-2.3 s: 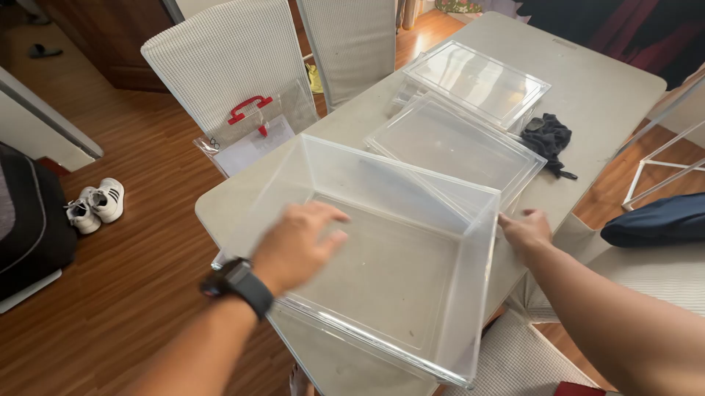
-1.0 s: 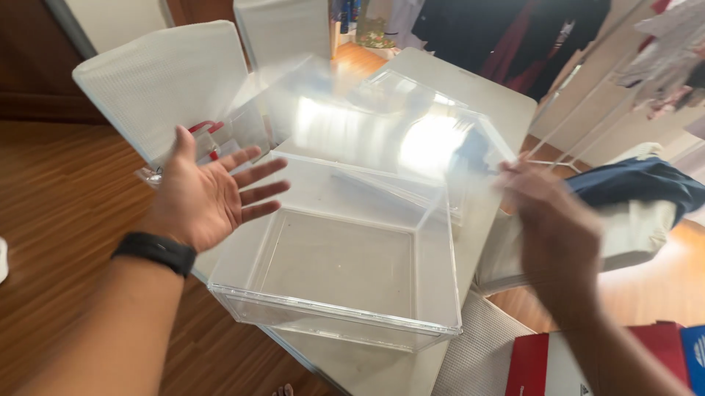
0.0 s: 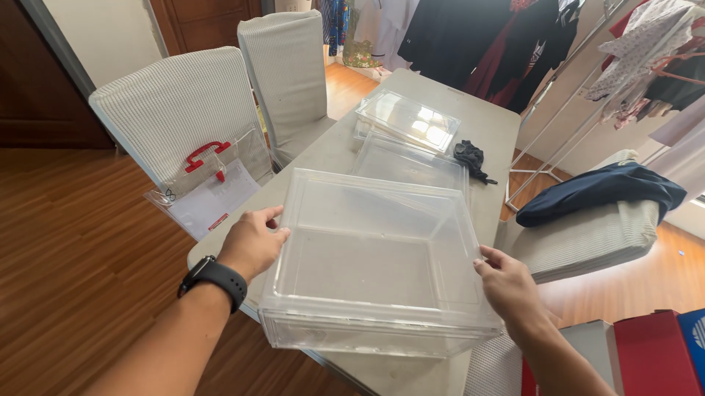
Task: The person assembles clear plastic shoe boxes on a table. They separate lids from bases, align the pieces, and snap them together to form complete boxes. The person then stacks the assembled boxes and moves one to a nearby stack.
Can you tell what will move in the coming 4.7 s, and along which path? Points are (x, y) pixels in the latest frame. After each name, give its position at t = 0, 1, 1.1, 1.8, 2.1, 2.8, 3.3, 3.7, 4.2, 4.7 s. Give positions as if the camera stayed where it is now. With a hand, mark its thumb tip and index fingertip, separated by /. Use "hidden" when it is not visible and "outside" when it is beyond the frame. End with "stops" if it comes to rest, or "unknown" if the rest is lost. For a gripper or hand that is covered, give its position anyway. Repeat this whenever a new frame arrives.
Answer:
clear plastic shoe box: (374, 275) (373, 282) (389, 286) (412, 285) (415, 284) (412, 279) (422, 280) (424, 283) (427, 288) (430, 293)
large clear plastic lid panel: (377, 244) (375, 265) (390, 269) (411, 261) (416, 266) (421, 250) (422, 266) (424, 270) (425, 275) (429, 279)
left hand: (287, 232)/(278, 210) (298, 180)/(305, 179) (306, 187)/(310, 185) (322, 207)/(322, 185) (324, 205)/(324, 186) (313, 186)/(323, 185) (328, 192)/(330, 185) (333, 201)/(331, 186) (340, 194)/(332, 184) (349, 201)/(340, 191)
right hand: (478, 260)/(478, 250) (340, 183)/(343, 184) (337, 178)/(344, 186) (335, 169)/(337, 168) (337, 176)/(334, 179) (333, 153)/(345, 158) (335, 169)/(346, 172) (339, 173)/(348, 175) stops

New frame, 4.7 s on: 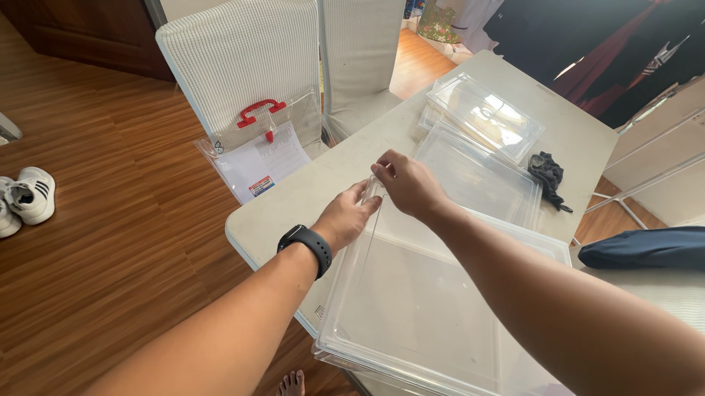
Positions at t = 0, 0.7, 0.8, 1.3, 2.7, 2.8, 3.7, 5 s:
clear plastic shoe box: (446, 308) (439, 310) (437, 314) (428, 319) (390, 317) (390, 317) (381, 314) (366, 302)
large clear plastic lid panel: (452, 297) (444, 302) (443, 305) (430, 303) (395, 299) (397, 301) (390, 298) (383, 292)
left hand: (380, 196)/(370, 180) (368, 193)/(369, 183) (369, 185)/(368, 188) (405, 196)/(422, 180) (537, 371)/(515, 334) (536, 386)/(511, 338) outside/(501, 365) (515, 384)/(508, 373)
right hand: (373, 166)/(381, 167) (375, 183)/(377, 182) (377, 186)/(378, 188) (515, 223)/(504, 227) outside/(508, 365) outside/(501, 361) outside/(494, 360) outside/(496, 371)

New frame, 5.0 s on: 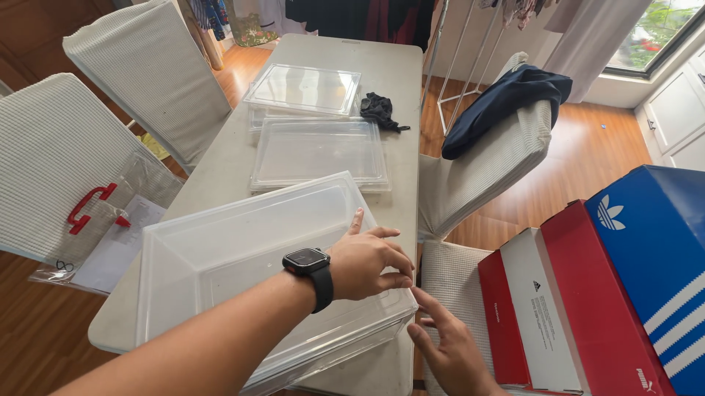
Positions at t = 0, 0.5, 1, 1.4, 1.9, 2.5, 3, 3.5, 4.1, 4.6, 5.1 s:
clear plastic shoe box: (270, 291) (241, 307) (262, 281) (263, 270) (276, 256) (250, 249) (275, 250) (275, 250) (255, 254) (256, 248) (259, 238)
large clear plastic lid panel: (268, 277) (238, 291) (258, 259) (258, 248) (273, 234) (245, 228) (270, 231) (270, 231) (250, 232) (253, 229) (254, 223)
left hand: (406, 288)/(406, 282) (333, 308)/(321, 256) (150, 249)/(150, 235) (148, 244)/(153, 230) (166, 225)/(172, 211) (142, 270)/(135, 268) (211, 259)/(199, 227) (267, 258)/(274, 235) (330, 262)/(329, 232) (340, 261)/(338, 230) (199, 214)/(175, 194)
right hand: (412, 319)/(411, 285) (380, 230)/(376, 215) (366, 222)/(361, 226) (358, 181)/(355, 200) (372, 186)/(364, 204) (343, 218)/(362, 197) (283, 256)/(285, 209) (315, 232)/(315, 198) (341, 195)/(351, 172) (328, 150)/(343, 125) (338, 168)/(352, 170)

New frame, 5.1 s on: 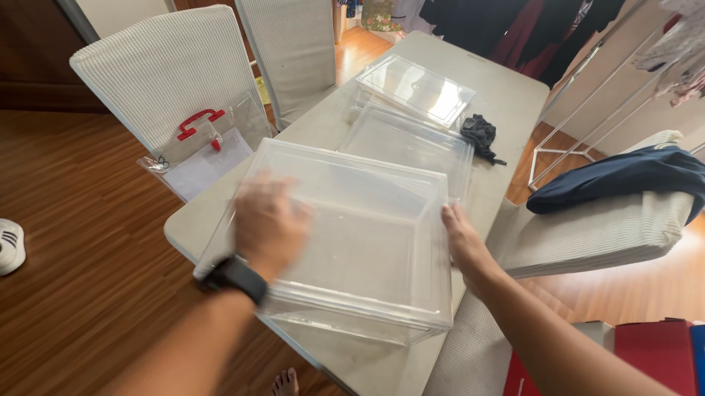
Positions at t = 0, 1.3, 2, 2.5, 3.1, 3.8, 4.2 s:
clear plastic shoe box: (336, 242) (352, 257) (365, 260) (388, 235) (372, 249) (111, 299) outside
large clear plastic lid panel: (336, 225) (353, 293) (372, 231) (392, 187) (366, 231) (106, 275) outside
left hand: (306, 204)/(293, 179) (230, 247)/(265, 253) (224, 274)/(247, 271) (251, 263)/(285, 234) (283, 307)/(290, 299) outside/(38, 370) outside
right hand: (446, 206)/(452, 210) (562, 248)/(489, 227) (515, 263)/(496, 252) (490, 212)/(454, 215) (448, 232)/(437, 220) (240, 206)/(257, 197) (58, 302)/(49, 343)

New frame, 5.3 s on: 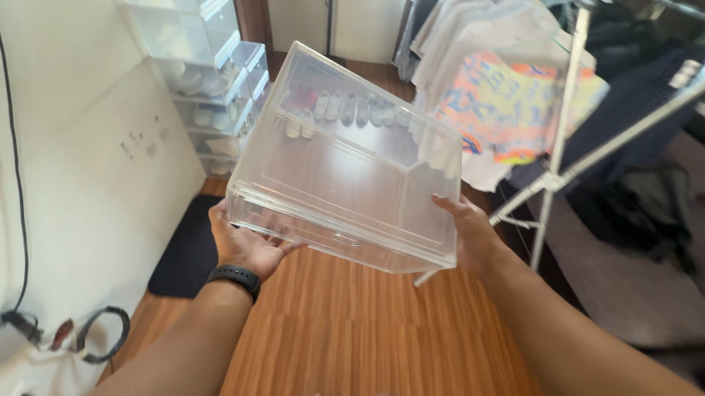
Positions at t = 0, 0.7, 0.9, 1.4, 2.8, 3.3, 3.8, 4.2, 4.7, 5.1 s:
clear plastic shoe box: (347, 171) (328, 87) (340, 53) (321, 18) (234, 13) (234, 13) (234, 13) hidden hidden hidden
large clear plastic lid panel: (350, 152) (330, 70) (340, 40) (319, 8) (227, 2) (227, 2) (227, 2) hidden hidden hidden
left hand: (225, 197)/(263, 195) (265, 117)/(272, 124) (284, 70)/(294, 95) (297, 50)/(297, 68) (236, 36)/(232, 51) (260, 41)/(254, 50) (245, 41)/(246, 48) (235, 4)/(201, 26) (328, 155)/(316, 179) (275, 217)/(261, 248)
right hand: (437, 195)/(434, 191) (380, 112)/(388, 124) (381, 80)/(394, 87) (357, 41)/(363, 43) (259, 33)/(256, 38) (266, 45)/(262, 52) (240, 30)/(229, 39) (223, 20)/(211, 43) (273, 1)/(298, 32) (186, 260)/(191, 288)

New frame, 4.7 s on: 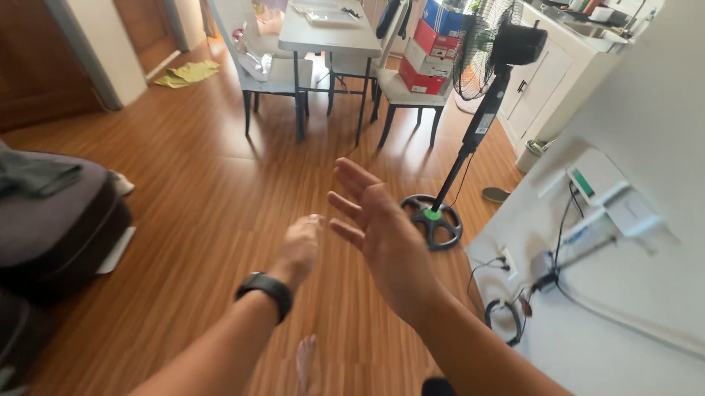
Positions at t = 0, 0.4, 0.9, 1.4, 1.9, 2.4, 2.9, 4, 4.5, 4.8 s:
large clear plastic panel: hidden hidden (348, 32) (348, 32) (348, 32) (334, 23) (338, 42) (321, 61) (311, 61) (309, 55)
narrow frosted plastic side panel: hidden hidden hidden hidden hidden hidden (347, 9) (354, 15) (351, 24) (352, 21)
narrow frosted plastic side panel: hidden hidden hidden hidden hidden hidden (356, 12) (363, 35) (359, 44) (359, 44)
left hand: (316, 213)/(327, 212) (357, 165)/(363, 169) (371, 89)/(368, 91) (356, 31)/(357, 36) (340, 20)/(339, 25) (331, 24)/(329, 28) (310, 18)/(303, 36) (343, 67)/(326, 58) (333, 65)/(320, 58) (335, 64)/(323, 58)
right hand: (380, 190)/(346, 167) (405, 192)/(399, 192) (409, 121)/(408, 117) (389, 52)/(387, 51) (365, 38)/(369, 40) (349, 29)/(357, 27) (374, 47)/(360, 41) (363, 52)/(358, 38) (356, 44)/(374, 41) (361, 39)/(372, 38)

